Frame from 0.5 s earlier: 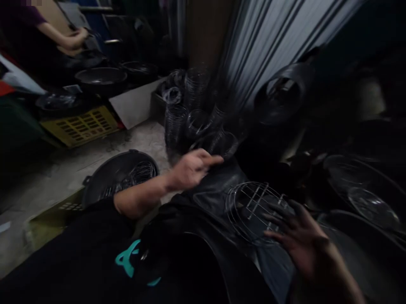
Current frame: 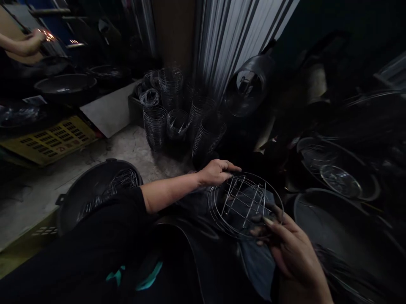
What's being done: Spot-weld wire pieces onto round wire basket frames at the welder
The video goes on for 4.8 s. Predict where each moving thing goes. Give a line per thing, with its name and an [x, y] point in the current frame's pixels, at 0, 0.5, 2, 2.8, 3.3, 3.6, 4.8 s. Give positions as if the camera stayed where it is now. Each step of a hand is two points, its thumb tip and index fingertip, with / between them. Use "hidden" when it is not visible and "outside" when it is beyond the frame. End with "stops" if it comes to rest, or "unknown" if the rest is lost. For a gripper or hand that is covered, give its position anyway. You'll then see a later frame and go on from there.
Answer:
round wire basket frame: [246, 205] [243, 205] [249, 195] [245, 194] [240, 191] [237, 193] hidden
bunch of short wire pieces: hidden hidden hidden hidden outside outside [251, 253]
left hand: [232, 174]/[241, 167] [235, 178]/[246, 166] [252, 178]/[249, 159] [243, 191]/[243, 168] [237, 190]/[238, 167] [233, 189]/[235, 166] unknown
right hand: [267, 216]/[267, 203] [271, 214]/[273, 206] [286, 253]/[289, 241] unknown

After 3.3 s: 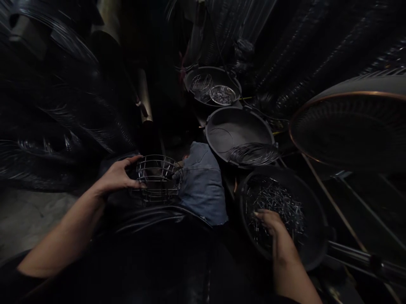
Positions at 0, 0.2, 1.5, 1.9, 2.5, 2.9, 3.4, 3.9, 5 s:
round wire basket frame: [156, 178] [156, 180] hidden [140, 164] [145, 155] [144, 156] [141, 139] [140, 124] [144, 119]
bunch of short wire pieces: [257, 215] [251, 216] [189, 219] [194, 174] [157, 162] [145, 164] [141, 151] [141, 132] [154, 150]
right hand: [255, 207]/[256, 210] [245, 209]/[246, 212] [187, 220]/[188, 213] [197, 172]/[196, 167] [155, 169]/[154, 156] [145, 165]/[144, 165] [145, 147]/[143, 149] [143, 129]/[142, 131] [153, 149]/[153, 136]

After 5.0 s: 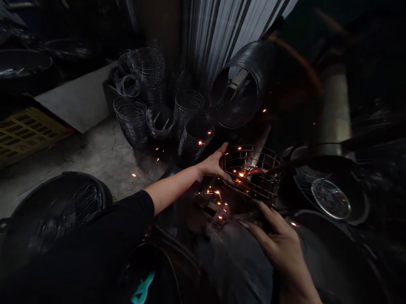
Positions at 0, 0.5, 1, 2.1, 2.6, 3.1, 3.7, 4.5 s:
round wire basket frame: [252, 173] [249, 172] [248, 175] [240, 203] [243, 202] [255, 186] [251, 179] [247, 183]
bunch of short wire pieces: [244, 217] [236, 220] hidden [232, 215] [236, 214] hidden hidden [234, 233]
left hand: [235, 182]/[231, 143] [233, 180]/[229, 151] [231, 184]/[225, 150] [237, 216]/[243, 177] [239, 214]/[245, 174] [248, 194]/[253, 157] [252, 182]/[255, 151] [226, 189]/[226, 156]
right hand: [247, 219]/[252, 201] [240, 227]/[237, 213] unknown

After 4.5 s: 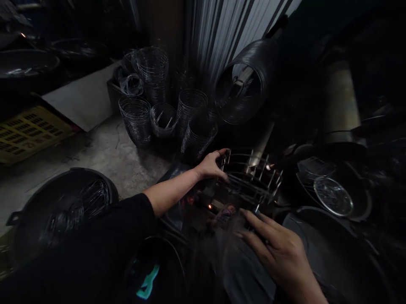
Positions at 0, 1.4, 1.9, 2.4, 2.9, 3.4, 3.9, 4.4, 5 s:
round wire basket frame: [251, 177] [260, 178] [259, 169] [255, 170] [241, 194] [256, 185] [259, 175] [260, 168] [241, 195]
bunch of short wire pieces: [241, 222] hidden hidden [240, 214] [236, 203] [247, 197] [258, 191] [270, 185] [229, 203]
left hand: [231, 183]/[231, 152] [249, 184]/[255, 150] [255, 172]/[256, 140] [235, 178]/[230, 150] [234, 207]/[239, 168] [247, 191]/[251, 156] [249, 179]/[254, 148] [251, 171]/[253, 136] [232, 203]/[236, 163]
right hand: [245, 226]/[240, 211] [261, 186]/[255, 180] [282, 188]/[286, 177] [246, 217]/[244, 200] [241, 209]/[235, 198] [259, 194]/[252, 188] [262, 180]/[258, 176] [273, 192]/[276, 181] [237, 205]/[229, 203]

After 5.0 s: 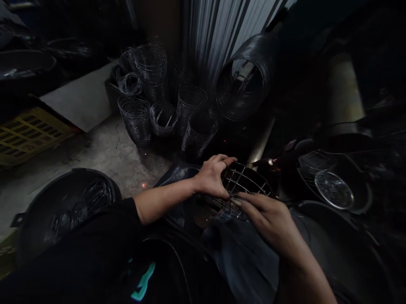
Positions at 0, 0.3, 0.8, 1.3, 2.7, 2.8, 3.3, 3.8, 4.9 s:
round wire basket frame: [244, 191] [249, 189] [261, 178] [261, 170] [264, 166] [263, 164] [259, 164] [245, 182] [260, 177]
bunch of short wire pieces: [232, 199] hidden hidden hidden [266, 210] [263, 217] [260, 242] [258, 263] hidden
left hand: [234, 199]/[237, 160] [241, 199]/[243, 160] [252, 186]/[253, 149] [253, 178]/[253, 145] [261, 169]/[254, 138] [261, 167]/[254, 135] [251, 173]/[244, 133] [228, 187]/[233, 153] [247, 186]/[250, 149]
right hand: [240, 200]/[232, 199] [248, 203]/[241, 193] [263, 188]/[256, 183] [265, 178]/[259, 175] [269, 209]/[275, 205] [257, 216]/[266, 209] [265, 245]/[256, 236] [257, 260]/[249, 249] [264, 189]/[255, 184]

